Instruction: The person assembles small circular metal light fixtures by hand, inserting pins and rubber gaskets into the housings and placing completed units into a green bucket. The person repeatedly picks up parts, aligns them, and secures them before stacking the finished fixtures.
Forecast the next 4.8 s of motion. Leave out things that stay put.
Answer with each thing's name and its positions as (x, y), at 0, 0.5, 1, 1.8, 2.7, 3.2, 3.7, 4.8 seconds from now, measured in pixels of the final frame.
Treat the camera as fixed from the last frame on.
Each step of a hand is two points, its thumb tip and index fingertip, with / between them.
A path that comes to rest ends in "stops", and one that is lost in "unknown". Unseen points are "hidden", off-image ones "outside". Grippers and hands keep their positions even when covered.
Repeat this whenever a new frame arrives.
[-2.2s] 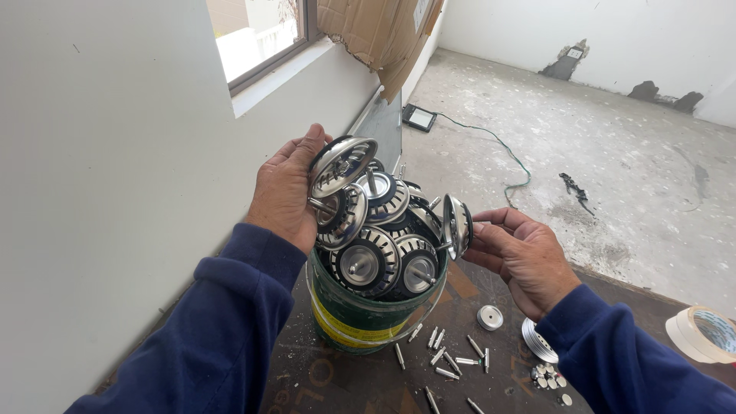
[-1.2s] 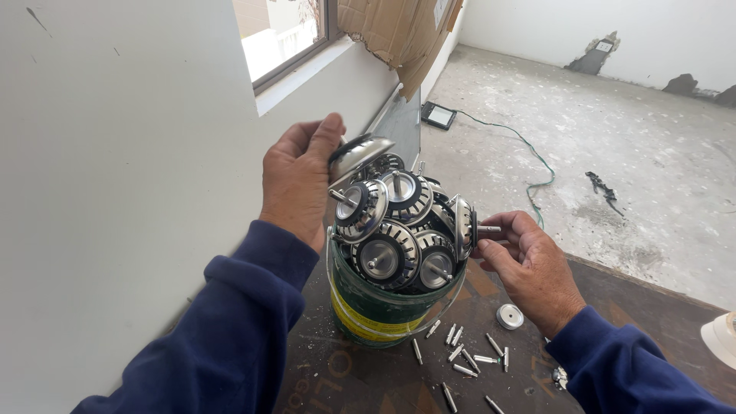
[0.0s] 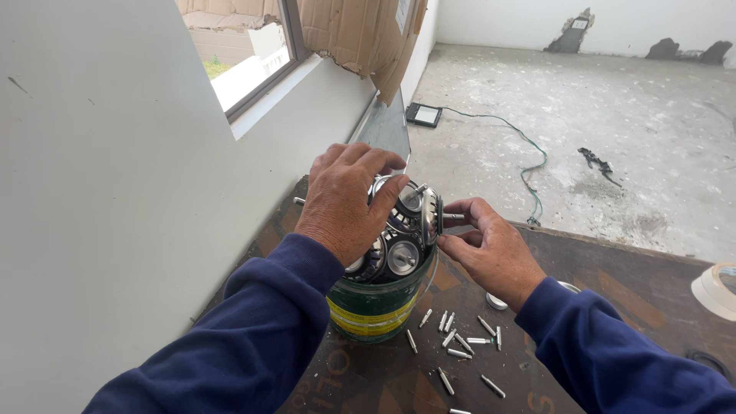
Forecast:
assembled steel strainer with pin: hidden hidden (327, 207) (327, 207) (256, 154) (403, 188) (403, 200) (406, 213)
assembled steel strainer with pin: (430, 216) (429, 219) (448, 220) (436, 221) (436, 212) (441, 213) (443, 218) (448, 228)
left hand: (401, 180)/(397, 167) (401, 174)/(397, 146) (441, 190)/(430, 181) (281, 296)/(249, 289) (275, 165)/(264, 146) (420, 230)/(412, 159) (421, 238)/(410, 152) (554, 324)/(547, 329)
right hand: (439, 237)/(448, 216) (451, 248)/(458, 213) (418, 244)/(425, 207) (431, 244)/(447, 191) (424, 226)/(447, 184) (423, 241)/(449, 181) (416, 254)/(452, 174) (572, 333)/(575, 322)

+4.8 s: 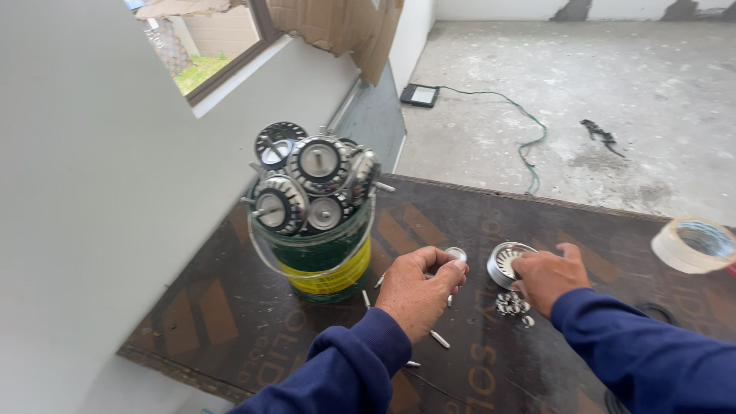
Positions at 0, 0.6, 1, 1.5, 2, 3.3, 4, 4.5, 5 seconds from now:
slotted steel strainer housing: (509, 263) (489, 314) (463, 320) (431, 320) (449, 313) (392, 321) (433, 277) (470, 268) (460, 268)
black rubber gasket ring: hidden (676, 322) (647, 327) (622, 332) (490, 296) (381, 317) (442, 272) (481, 266) (469, 269)
small round metal cap: (455, 254) (455, 254) (455, 254) (455, 254) hidden (458, 263) (446, 227) (473, 255) (464, 259)
left hand: (461, 265)/(461, 272) (481, 270)/(495, 275) (432, 288)/(468, 280) (402, 290)/(438, 281) (416, 285)/(460, 276) (353, 294)/(386, 278) (398, 254)/(438, 238) (432, 243)/(487, 234) (426, 240)/(481, 237)
right hand: (514, 285)/(519, 276) (534, 288)/(510, 298) (604, 332)/(621, 312) (611, 337)/(635, 312) (492, 310)/(501, 247) (461, 275)/(451, 248) (462, 245)/(448, 219) (476, 279)/(463, 236) (471, 294)/(451, 238)

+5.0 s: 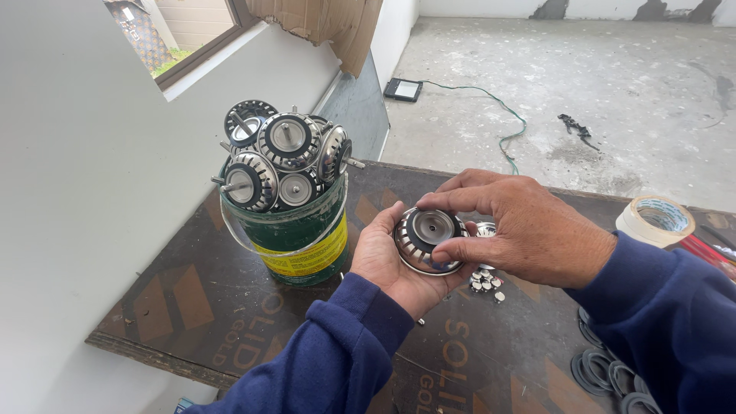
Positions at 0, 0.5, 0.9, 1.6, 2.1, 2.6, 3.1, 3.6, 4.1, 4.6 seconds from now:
slotted steel strainer housing: (431, 239) (425, 249) (401, 249) (381, 261) (415, 257) (415, 226) (478, 217) (432, 225) (441, 227) (466, 227)
black rubber gasket ring: (432, 230) (426, 241) (401, 241) (381, 253) (416, 249) (419, 226) hidden hidden hidden hidden
small round metal cap: (432, 227) (426, 240) (400, 239) (379, 251) (418, 246) (424, 225) hidden hidden hidden hidden
short metal pin: (417, 320) (417, 320) (417, 320) (417, 312) (432, 235) (431, 223) (471, 219) (404, 273) (417, 264) hidden
small metal knob: hidden hidden hidden hidden hidden hidden hidden hidden (496, 285) (485, 204)
left hand: (399, 213)/(452, 209) (393, 222)/(435, 212) (373, 214)/(400, 209) (342, 239)/(379, 219) (381, 232)/(416, 218) (395, 187)/(423, 183) (434, 206)/(454, 210) (401, 237)/(419, 247) (408, 239)/(425, 252) (430, 230)/(442, 254)
right hand: (436, 258)/(420, 206) (428, 272)/(405, 216) (502, 247)/(502, 245) (425, 314)/(432, 305) (441, 244)/(432, 228) (435, 233)/(438, 225) (468, 247)/(465, 231) (438, 278)/(430, 246) (490, 296)/(505, 296) (506, 221)/(485, 203)

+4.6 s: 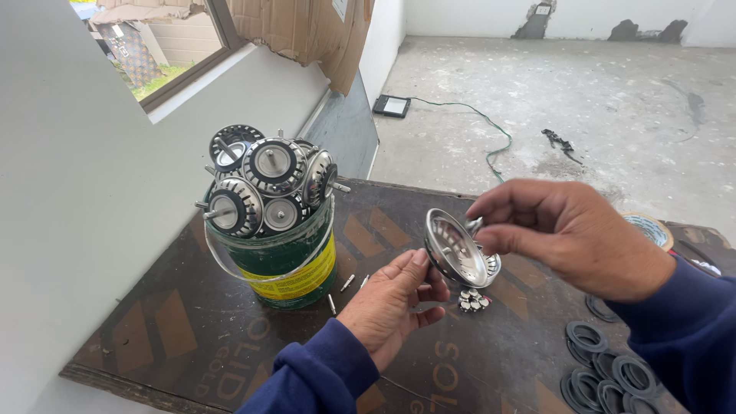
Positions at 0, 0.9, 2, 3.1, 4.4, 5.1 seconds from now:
slotted steel strainer housing: (457, 248) (442, 253) (454, 228) (457, 241) (469, 244) (471, 250)
black rubber gasket ring: hidden (428, 255) (437, 236) (439, 241) (454, 246) (455, 253)
short metal pin: hidden hidden hidden (423, 239) (446, 242) hidden
small metal knob: (474, 225) (445, 251) (455, 230) hidden hidden hidden
left hand: (422, 252)/(434, 275) (415, 251)/(423, 278) (418, 227)/(435, 246) (415, 232)/(427, 260) (440, 232)/(446, 265) (440, 237)/(442, 272)
right hand: (495, 242)/(474, 224) (450, 264)/(432, 243) (457, 236)/(455, 223) (463, 237)/(462, 228) (480, 256)/(469, 237) (487, 261)/(471, 242)

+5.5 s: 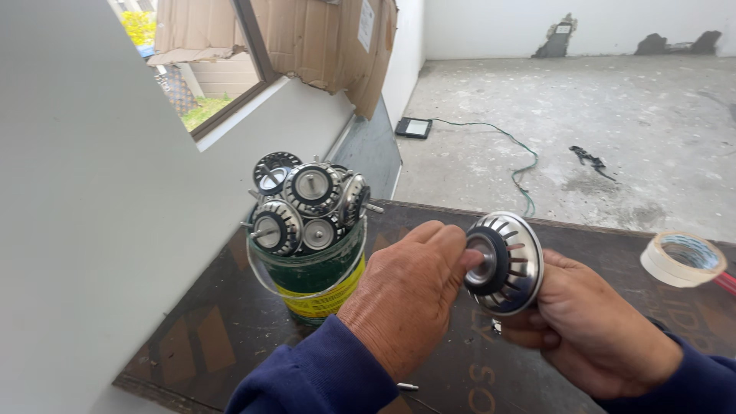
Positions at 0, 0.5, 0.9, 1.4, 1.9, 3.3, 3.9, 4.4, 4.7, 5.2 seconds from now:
slotted steel strainer housing: (505, 263) (268, 178) (242, 181) (249, 197) (255, 199) stops
slotted steel strainer housing: (508, 287) (508, 287) (508, 287) (508, 287) (508, 287) (434, 310) (427, 313) (464, 278) (444, 274) (447, 308)
black rubber gasket ring: (486, 260) (255, 179) (235, 181) (242, 196) (248, 198) stops
small round metal cap: hidden (448, 284) (448, 284) (448, 284) (448, 284) (448, 284) (453, 277) (447, 278) (450, 281) (494, 251)
short metal pin: hidden (245, 183) (225, 182) (233, 195) stops
left hand: (476, 254)/(450, 271) (239, 165)/(243, 188) (216, 170)/(216, 197) (226, 179)/(230, 209) (205, 167)/(210, 199) (408, 288)/(431, 305) (394, 319)/(410, 308) (434, 303)/(435, 285) (430, 298)/(434, 301) (439, 309)/(437, 313)
right hand: (499, 270)/(498, 286) (490, 256)/(476, 280) (496, 294)/(487, 309) (493, 304)/(485, 320) (510, 293)/(504, 306) (447, 310)/(445, 316) (448, 288)/(443, 272) (455, 290)/(437, 260) (461, 290)/(443, 274) (484, 269)/(496, 251)

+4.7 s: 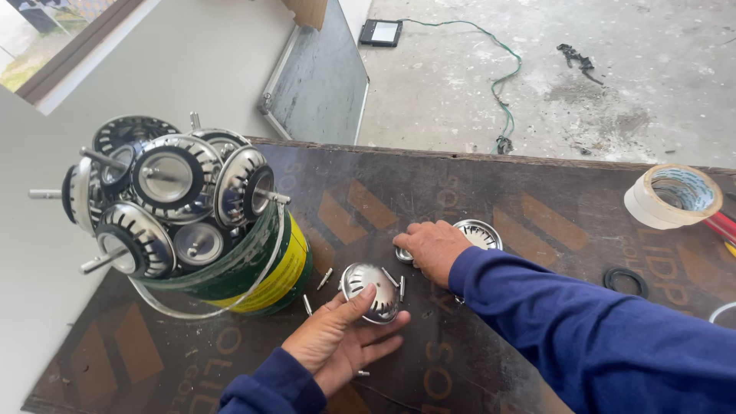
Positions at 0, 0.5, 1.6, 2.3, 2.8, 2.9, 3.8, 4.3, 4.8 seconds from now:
slotted steel strainer housing: (370, 292) (376, 335) (379, 365) (424, 343) (422, 395) (420, 407) outside outside outside
small round metal cap: (405, 252) (454, 218) (623, 284) (520, 260) (424, 336) (423, 335) (426, 342) (396, 331) (282, 370)
black rubber gasket ring: (624, 283) (624, 283) (622, 284) (521, 265) (422, 353) (422, 353) (425, 360) (394, 344) (279, 380)
left hand: (370, 296)/(378, 293) (382, 306)/(384, 305) (355, 291)/(380, 318) (376, 269)/(425, 263) (367, 268)/(438, 258) (372, 264)/(430, 257) (374, 282)/(432, 273) (339, 290)/(392, 284) (225, 350)/(278, 331)
right hand: (418, 262)/(397, 243) (441, 242)/(456, 215) (611, 301)/(633, 259) (518, 290)/(529, 221) (434, 393)/(417, 264) (439, 396)/(424, 269) outside/(458, 339) (436, 393)/(446, 310) (424, 317)/(404, 298)

